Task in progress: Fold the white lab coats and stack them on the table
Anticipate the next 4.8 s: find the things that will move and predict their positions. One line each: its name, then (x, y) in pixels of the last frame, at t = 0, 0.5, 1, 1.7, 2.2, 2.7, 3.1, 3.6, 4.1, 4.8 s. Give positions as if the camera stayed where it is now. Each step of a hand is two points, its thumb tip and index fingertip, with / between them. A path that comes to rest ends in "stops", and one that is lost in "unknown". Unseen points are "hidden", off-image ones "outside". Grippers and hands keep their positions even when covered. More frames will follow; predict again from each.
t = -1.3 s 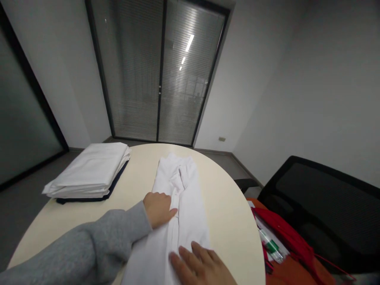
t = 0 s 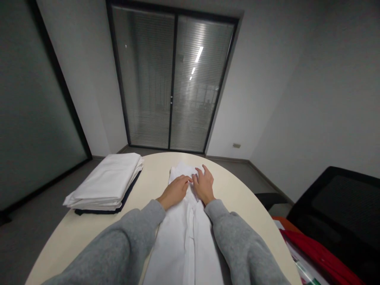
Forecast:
left hand: (186, 184)/(191, 184) (176, 188)/(185, 178) (179, 187)/(185, 184) (177, 177)/(175, 171) (177, 177)/(174, 171) (188, 188)/(188, 181) (192, 190)/(193, 179) (193, 184)/(193, 178) (194, 182)/(194, 184) (200, 185)/(200, 177)
right hand: (194, 176)/(196, 171) (180, 187)/(185, 192) (185, 179)/(189, 174) (188, 178)/(187, 177) (178, 216)/(181, 197) (183, 220)/(185, 201) (200, 197)/(201, 185) (201, 180)/(201, 172) (204, 183)/(201, 176) (199, 184)/(199, 177)

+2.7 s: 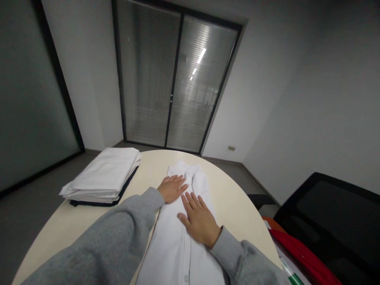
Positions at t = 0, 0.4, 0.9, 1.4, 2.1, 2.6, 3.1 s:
white lab coat: (184, 220) (185, 224) (186, 216) (188, 218) (188, 221) (186, 210) (187, 213)
left hand: (185, 185)/(185, 178) (188, 187)/(189, 177) (189, 181)/(190, 176) (190, 179)/(190, 181) (196, 183)/(196, 175) (177, 166)/(176, 162) (191, 173)/(188, 167)
right hand: (179, 215)/(181, 197) (196, 193)/(197, 182) (197, 178)/(197, 170) (199, 181)/(197, 174) (195, 182)/(195, 175) (201, 170)/(201, 169) (200, 171)/(203, 166)

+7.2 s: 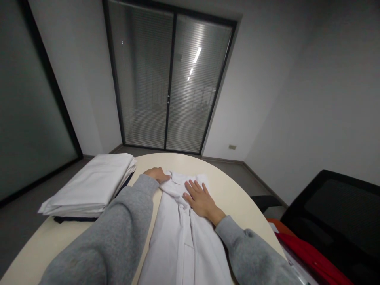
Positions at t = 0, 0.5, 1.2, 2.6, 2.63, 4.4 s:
white lab coat: (184, 226) (184, 228) (187, 230) (189, 242) (189, 242) (186, 230)
left hand: (169, 178)/(162, 175) (177, 168)/(175, 160) (181, 179)/(176, 169) (185, 230)/(181, 231) (185, 230)/(181, 231) (183, 173)/(186, 170)
right hand: (184, 195)/(186, 184) (190, 188)/(190, 179) (192, 192)/(196, 180) (194, 189)/(194, 181) (195, 189)/(195, 181) (183, 201)/(183, 190)

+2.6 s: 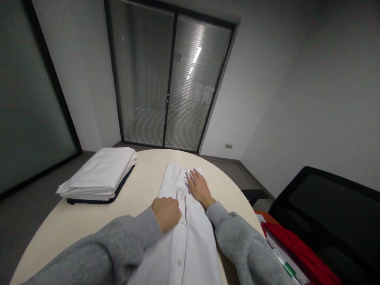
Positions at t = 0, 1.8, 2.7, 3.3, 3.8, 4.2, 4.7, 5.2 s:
white lab coat: (183, 222) (181, 213) (184, 213) (185, 217) (183, 223) (182, 216) (184, 215) (185, 218)
left hand: (180, 211)/(177, 213) (180, 166)/(183, 164) (188, 168)/(188, 162) (185, 177)/(188, 169) (183, 200)/(184, 189) (183, 200)/(185, 188) (187, 176)/(189, 171) (189, 174)/(190, 172)
right hand: (190, 179)/(191, 173) (179, 188)/(179, 180) (181, 184)/(187, 181) (184, 185)/(184, 178) (191, 177)/(193, 173) (192, 168)/(192, 169) (200, 169)/(198, 164) (192, 175)/(194, 170)

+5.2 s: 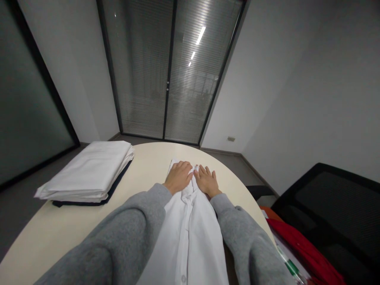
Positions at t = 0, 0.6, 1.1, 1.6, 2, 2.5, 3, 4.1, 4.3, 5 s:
left hand: (192, 172)/(193, 169) (206, 188)/(199, 185) (194, 171)/(193, 157) (196, 169)/(196, 161) (206, 166)/(207, 166) (193, 165)/(194, 155) (183, 162)/(188, 157) (182, 167)/(185, 165) (181, 167)/(183, 165) (181, 166)/(184, 162)

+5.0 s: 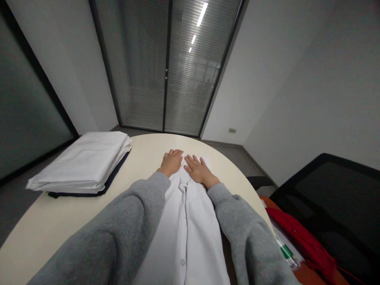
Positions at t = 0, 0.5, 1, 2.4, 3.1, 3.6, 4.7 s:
white lab coat: (186, 211) (184, 215) (184, 227) (186, 243) (184, 223) (185, 222) (186, 215)
left hand: (181, 157)/(184, 153) (221, 278)/(223, 236) unknown
right hand: (185, 167)/(184, 158) (199, 171)/(198, 162) (195, 176)/(195, 167) (187, 184)/(183, 175) (180, 168)/(180, 158) (206, 168)/(206, 163) (201, 170)/(199, 163)

